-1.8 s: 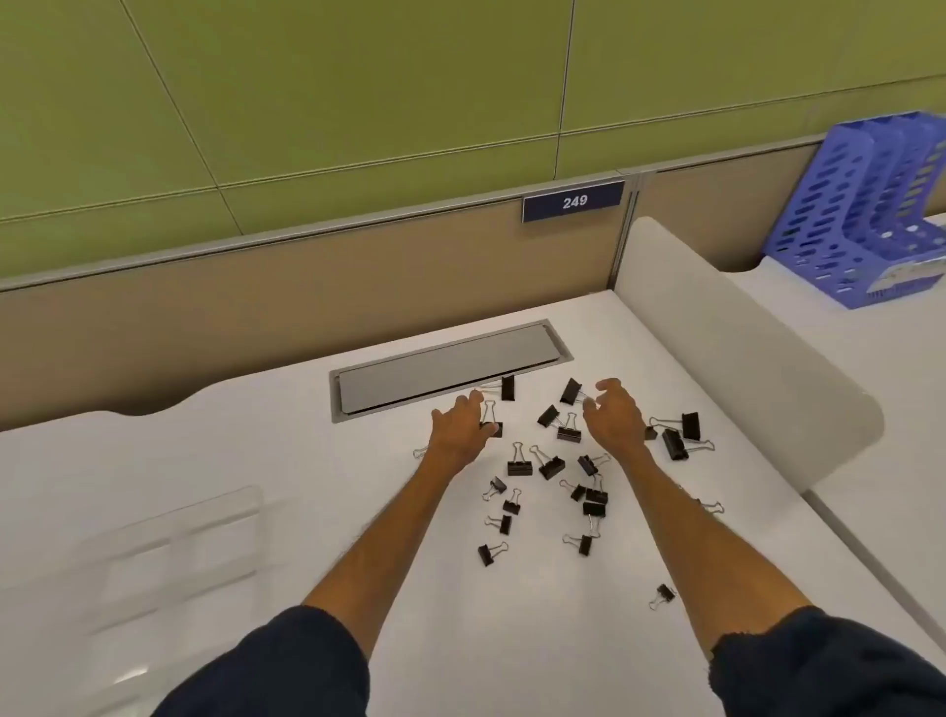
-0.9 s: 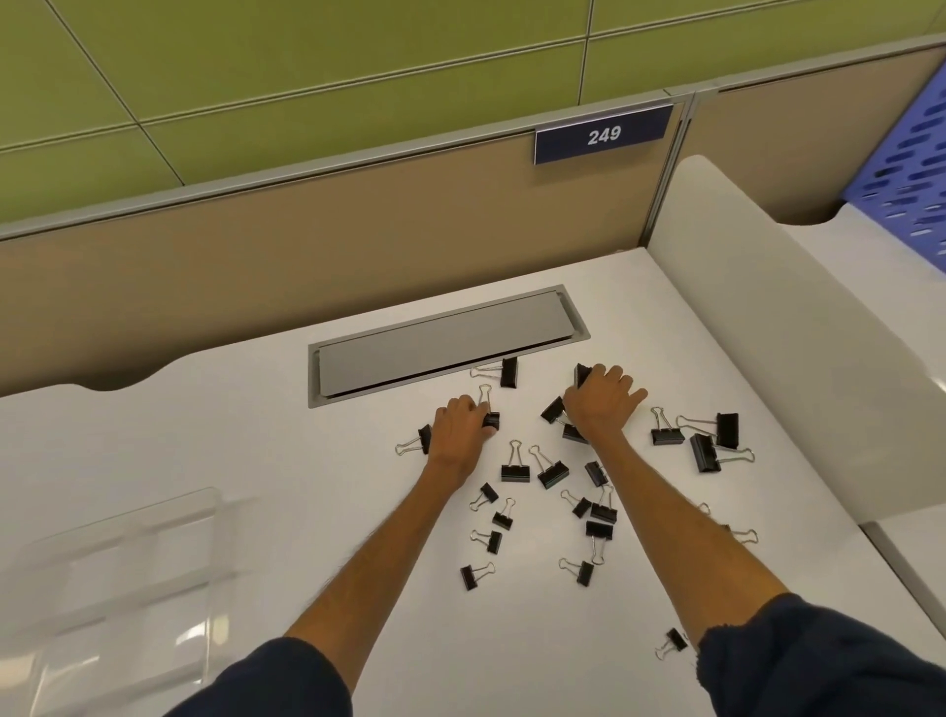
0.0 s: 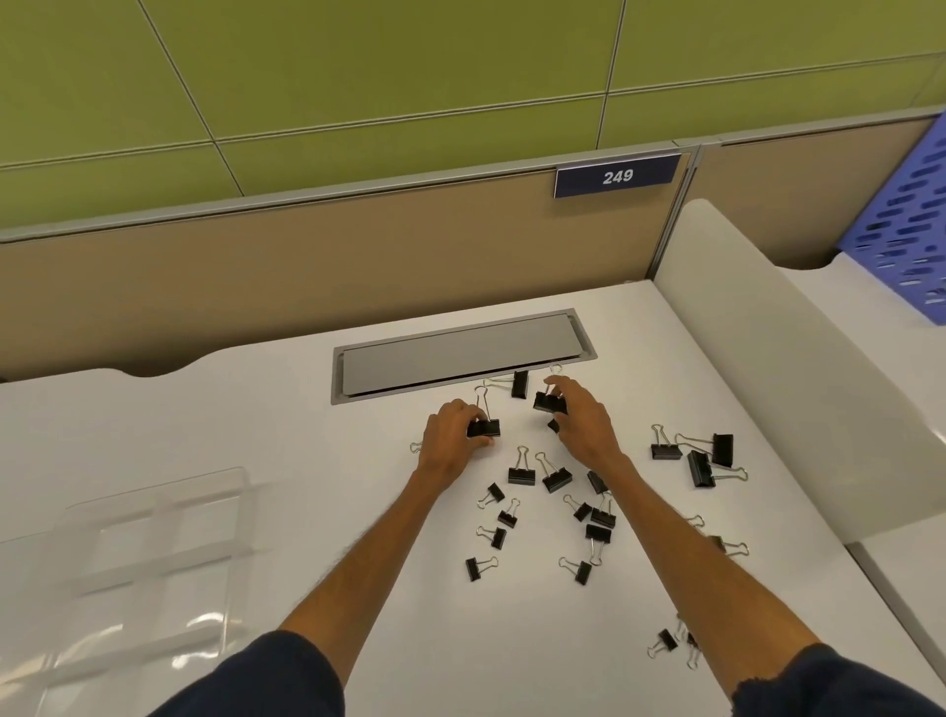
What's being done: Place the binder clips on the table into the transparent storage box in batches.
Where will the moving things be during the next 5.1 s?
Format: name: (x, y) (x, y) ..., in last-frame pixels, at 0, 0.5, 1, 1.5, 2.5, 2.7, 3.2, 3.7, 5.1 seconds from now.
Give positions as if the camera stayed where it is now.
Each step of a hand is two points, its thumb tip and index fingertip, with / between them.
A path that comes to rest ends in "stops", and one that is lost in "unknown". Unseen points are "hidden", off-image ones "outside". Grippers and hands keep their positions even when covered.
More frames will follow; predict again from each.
large black binder clip: (483, 427) (440, 421) (323, 452) (190, 481) (81, 558) (99, 559) stops
large black binder clip: (548, 402) (499, 402) (384, 425) (246, 450) (104, 555) (109, 556) (110, 563) (128, 558) (128, 558)
left hand: (491, 436)/(482, 418) (440, 428)/(433, 413) (323, 462)/(312, 447) (189, 491)/(182, 471) (71, 565)/(77, 550) (73, 565)/(82, 553) (68, 569)/(91, 547) (20, 554)/(57, 544) (361, 499)/(362, 486)
right hand: (560, 419)/(549, 383) (510, 417)/(500, 376) (401, 434)/(382, 410) (266, 460)/(244, 437) (121, 555)/(110, 535) (124, 553)/(114, 538) (114, 552)/(113, 546) (144, 511)/(137, 515) (459, 480)/(452, 461)

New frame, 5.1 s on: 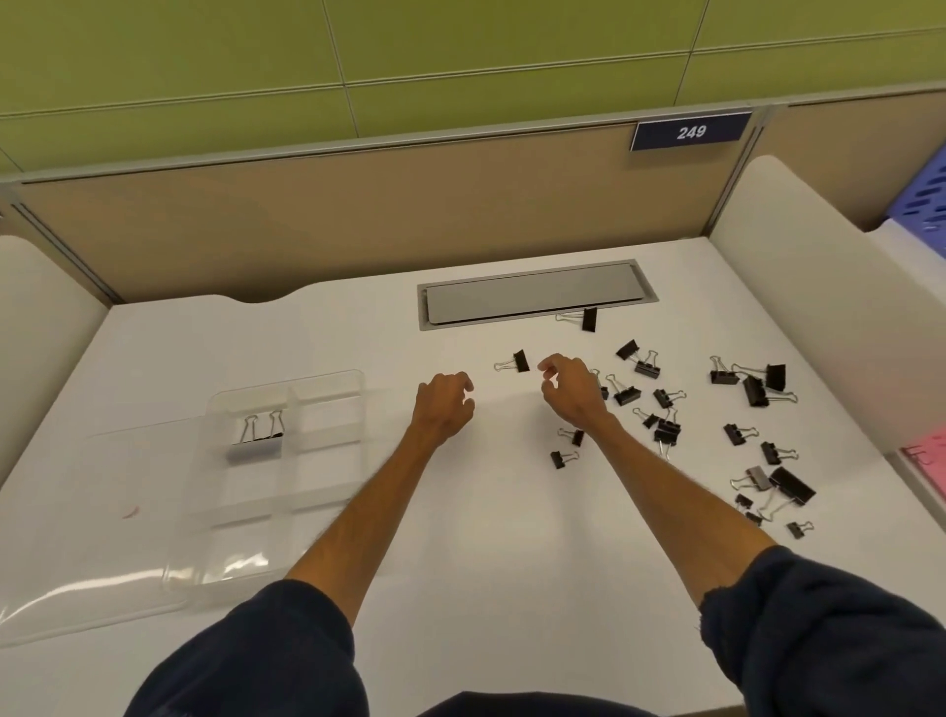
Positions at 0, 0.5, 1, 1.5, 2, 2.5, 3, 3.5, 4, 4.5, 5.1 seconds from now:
large black binder clip: (588, 319) (588, 319) (588, 319) (600, 321) (612, 323) (637, 353) (599, 368) (494, 414) (476, 423) (474, 429) (343, 403)
large black binder clip: (774, 377) (774, 377) (774, 377) (774, 379) (773, 381) (763, 380) (654, 356) (546, 382) (530, 415) (521, 410) (395, 385)
left hand: (468, 395)/(466, 387) (527, 371)/(517, 360) (570, 347)/(558, 335) (595, 328)/(599, 309) (619, 336)/(620, 308) (630, 368)/(655, 339) (590, 374)/(631, 325) (488, 419)/(514, 362) (478, 432)/(474, 405) (469, 438)/(468, 421) (345, 412)/(340, 394)
right hand: (550, 385)/(543, 371) (609, 368)/(602, 353) (642, 339)/(637, 334) (764, 369)/(757, 352) (785, 400)/(765, 367) (758, 388)/(758, 366) (637, 361)/(654, 346) (528, 389)/(545, 376) (515, 434)/(525, 404) (512, 424)/(508, 408) (388, 399)/(381, 379)

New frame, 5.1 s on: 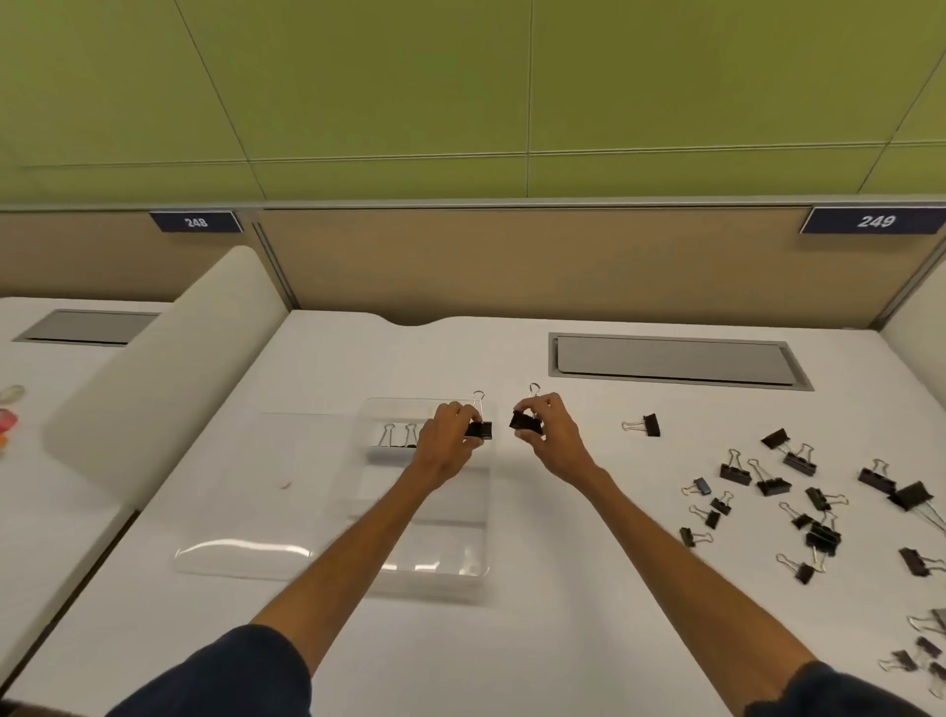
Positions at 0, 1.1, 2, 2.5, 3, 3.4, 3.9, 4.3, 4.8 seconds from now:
large black binder clip: (479, 430) (378, 440) (393, 434) (393, 434) (393, 434) (393, 434) hidden hidden hidden
large black binder clip: (526, 423) (408, 434) (399, 435) stops
medium black binder clip: (774, 439) (774, 439) (774, 439) (774, 439) (774, 439) (774, 439) (774, 439) (761, 437) (711, 436)
left hand: (479, 439)/(476, 421) (378, 434)/(381, 440) (383, 428)/(395, 424) (485, 440)/(488, 433) (572, 468)/(578, 460) (640, 476)/(637, 464) (665, 450)/(639, 421) (652, 430)/(635, 420) (648, 433)/(649, 424)
right hand: (520, 435)/(517, 415) (405, 435)/(400, 428) (459, 438)/(438, 419) (551, 448)/(536, 431) (663, 485)/(652, 463) (732, 490)/(719, 474) (762, 438)/(769, 439) (759, 434)/(778, 439) (716, 441)/(702, 421)

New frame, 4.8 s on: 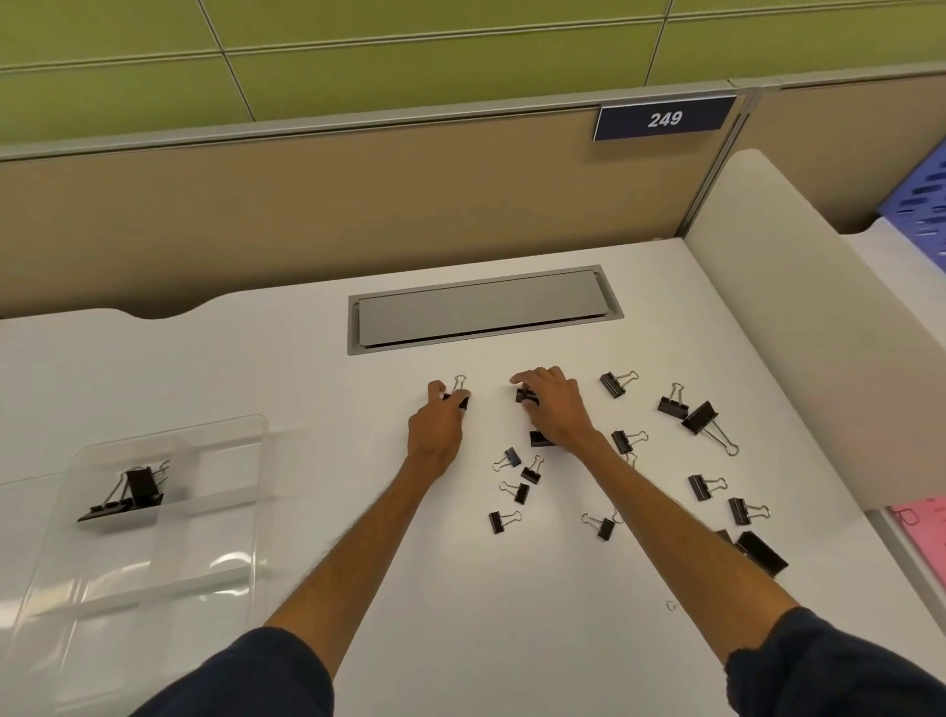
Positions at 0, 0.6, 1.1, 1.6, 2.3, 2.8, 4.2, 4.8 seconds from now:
medium black binder clip: (461, 399) (449, 416) (390, 435) (345, 428) (210, 471) (214, 470) (218, 479) (218, 479)
medium black binder clip: (526, 395) (522, 401) (508, 411) (400, 408) (240, 455) (229, 466) hidden (245, 482)
left hand: (458, 408)/(461, 395) (443, 422)/(449, 409) (386, 442)/(391, 432) (332, 441)/(339, 427) (195, 485)/(207, 467) (191, 479)/(209, 466) (261, 473)/(251, 458) (417, 475)/(424, 469)
right hand: (530, 399)/(516, 380) (535, 410)/(525, 390) (532, 426)/(511, 402) (413, 418)/(397, 399) (248, 463)/(237, 443) (236, 470)/(233, 460) (344, 443)/(338, 436) (511, 444)/(504, 447)

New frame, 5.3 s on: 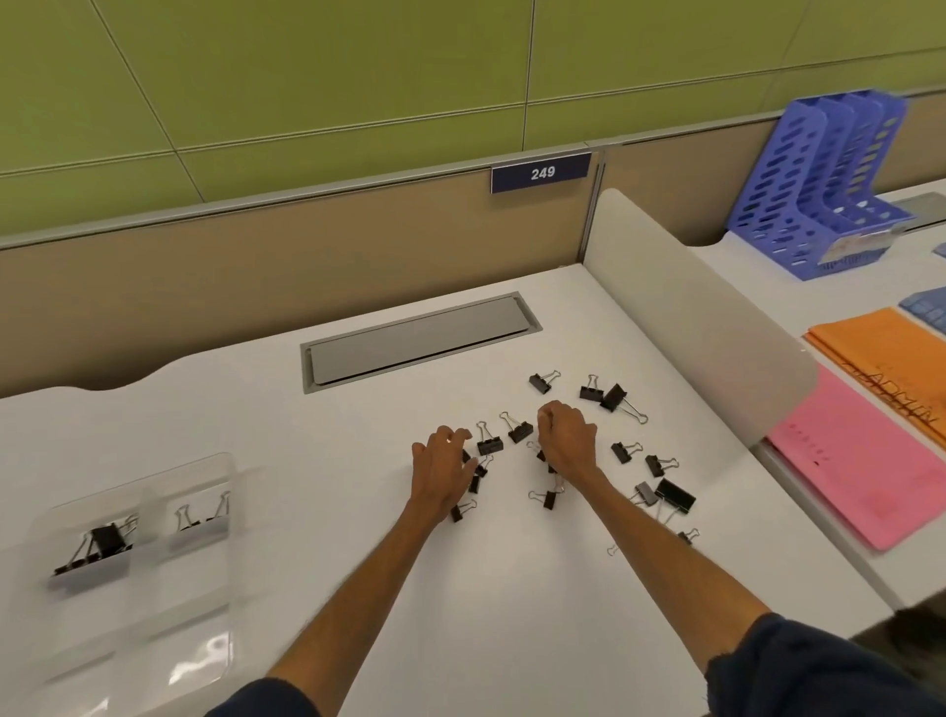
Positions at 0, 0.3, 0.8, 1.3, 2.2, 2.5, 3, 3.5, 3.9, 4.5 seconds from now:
large black binder clip: (613, 398) (613, 398) (613, 398) (613, 398) (610, 403) (577, 398) (481, 414) (355, 436) (222, 465) (80, 550)
extra-large black binder clip: (676, 495) (676, 495) (669, 493) (663, 491) (673, 460) (655, 425) (540, 417) (409, 421) (277, 449) (119, 522)
left hand: (472, 457)/(467, 436) (482, 453)/(476, 432) (502, 432)/(504, 420) (589, 412)/(599, 388) (611, 411)/(615, 385) (585, 408)/(575, 381) (495, 422)/(476, 410) (370, 443)/(349, 436) (237, 463)/(211, 474) (77, 545)/(51, 548)
right hand: (551, 413)/(544, 422) (562, 414)/(557, 417) (604, 409)/(602, 402) (669, 474)/(660, 462) (679, 464)/(681, 458) (656, 434)/(659, 414) (541, 433)/(542, 411) (406, 442)/(410, 426) (270, 471)/(273, 449) (107, 543)/(101, 525)

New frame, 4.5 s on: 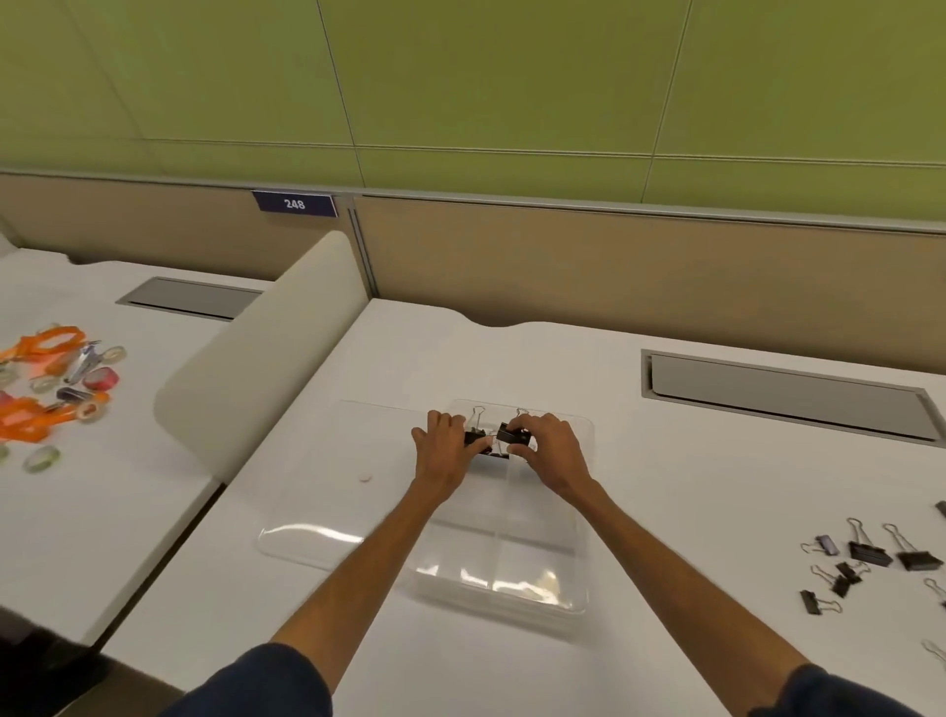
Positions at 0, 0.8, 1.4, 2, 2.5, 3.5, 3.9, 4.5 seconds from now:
extra-large black binder clip: (513, 435) (484, 441) stops
medium black binder clip: (869, 553) (869, 553) (869, 553) (869, 553) (869, 553) (872, 550) (871, 554) (783, 517)
medium black binder clip: (918, 560) (918, 560) (918, 560) (918, 560) (918, 560) (904, 557) (902, 557) (823, 511)
left hand: (486, 436)/(462, 428) (461, 425)/(457, 418) (556, 436)/(558, 437) (689, 489)/(690, 494) (795, 517)/(789, 523) (863, 553)/(859, 538) (875, 553)/(863, 545) (785, 521)/(778, 508)
right hand: (509, 447)/(509, 431) (499, 441)/(504, 423) (602, 450)/(605, 439) (765, 510)/(766, 500) (879, 545)/(867, 535) (920, 568)/(905, 547) (916, 573)/(904, 539) (835, 528)/(823, 498)

